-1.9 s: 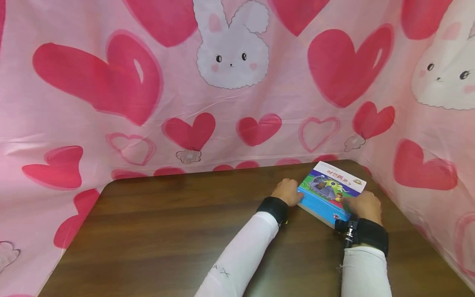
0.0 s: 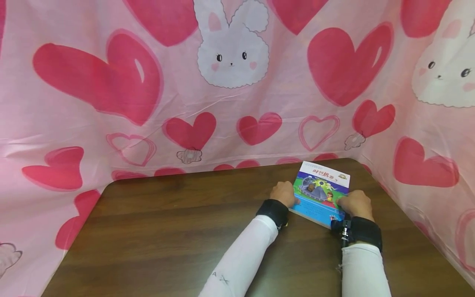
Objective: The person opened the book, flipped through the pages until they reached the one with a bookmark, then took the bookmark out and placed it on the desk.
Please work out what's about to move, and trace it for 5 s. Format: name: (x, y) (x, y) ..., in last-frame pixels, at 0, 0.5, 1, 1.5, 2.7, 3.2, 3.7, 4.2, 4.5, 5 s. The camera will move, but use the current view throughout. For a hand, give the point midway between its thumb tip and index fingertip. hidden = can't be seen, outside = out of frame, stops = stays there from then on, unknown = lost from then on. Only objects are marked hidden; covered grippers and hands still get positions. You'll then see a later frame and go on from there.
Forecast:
blue illustrated paperback book: (319, 192) (310, 193) (302, 194) (295, 195) (281, 196) (274, 198) (268, 200) (261, 201) (257, 202) (252, 202)
left hand: (297, 198) (289, 202) (283, 203) (276, 206) (262, 210) (255, 213) (250, 215) (242, 218) (239, 219) (233, 222)
right hand: (347, 203) (340, 203) (332, 201) (324, 201) (308, 201) (300, 201) (294, 202) (286, 202) (282, 201) (275, 201)

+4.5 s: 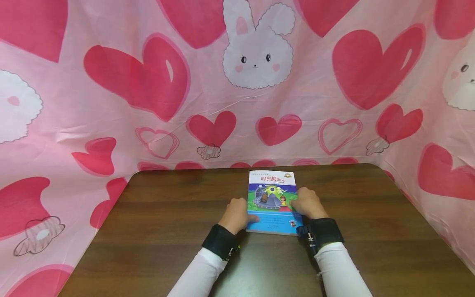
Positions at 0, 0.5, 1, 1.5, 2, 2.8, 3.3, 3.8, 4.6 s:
blue illustrated paperback book: (272, 200) (266, 201) (263, 201) stops
left hand: (253, 216) (248, 218) (245, 219) (244, 219) (235, 190) (250, 198) (249, 204) (249, 204) (253, 185)
right hand: (296, 202) (289, 201) (286, 201) (284, 201) (282, 188) (280, 196) (281, 198) (277, 188) (251, 183)

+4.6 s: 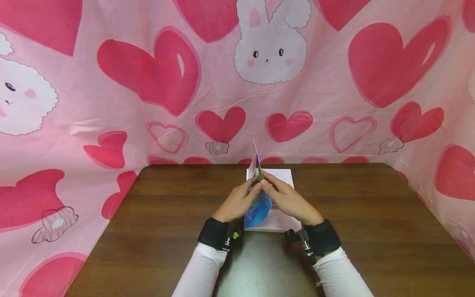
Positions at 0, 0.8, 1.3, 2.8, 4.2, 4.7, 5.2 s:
blue illustrated paperback book: (269, 197) (266, 197) (262, 196) (258, 197) stops
left hand: (261, 181) (239, 178) (227, 183) stops
right hand: (260, 179) (233, 193) (225, 204) (272, 208) (278, 213) (279, 222) (281, 213)

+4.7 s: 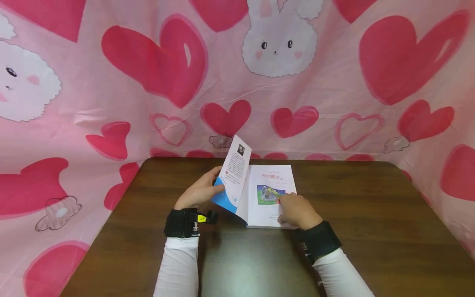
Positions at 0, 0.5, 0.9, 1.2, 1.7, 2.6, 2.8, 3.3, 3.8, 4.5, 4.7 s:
left hand: (229, 178) (227, 178) (228, 178) (228, 178) (228, 178) (240, 178) (247, 179) (253, 178) (249, 174) (246, 177) (243, 176)
right hand: (282, 217) (284, 209) (281, 207) (280, 201) (289, 177) (264, 192) (260, 188) (256, 184) (246, 193) (242, 200) (247, 197)

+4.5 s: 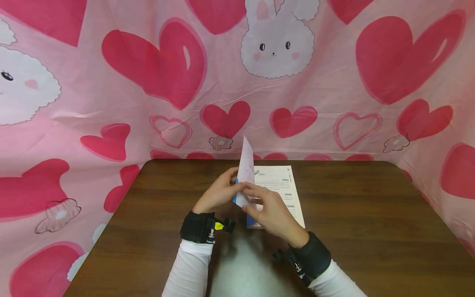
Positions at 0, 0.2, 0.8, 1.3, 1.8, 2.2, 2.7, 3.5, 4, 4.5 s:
right hand: (242, 200) (247, 197) (280, 208) (278, 215) (279, 218) (277, 217) (277, 212) (260, 197) (272, 178) (274, 172)

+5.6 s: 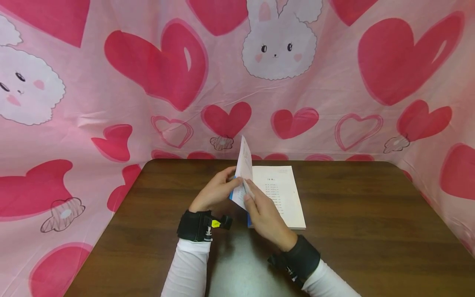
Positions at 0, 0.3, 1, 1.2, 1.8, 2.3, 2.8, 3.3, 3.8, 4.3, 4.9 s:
right hand: (245, 189) (238, 193) (236, 204) (239, 202) (260, 204) (275, 207) (275, 213) (273, 215) (272, 214) (264, 206) (259, 192)

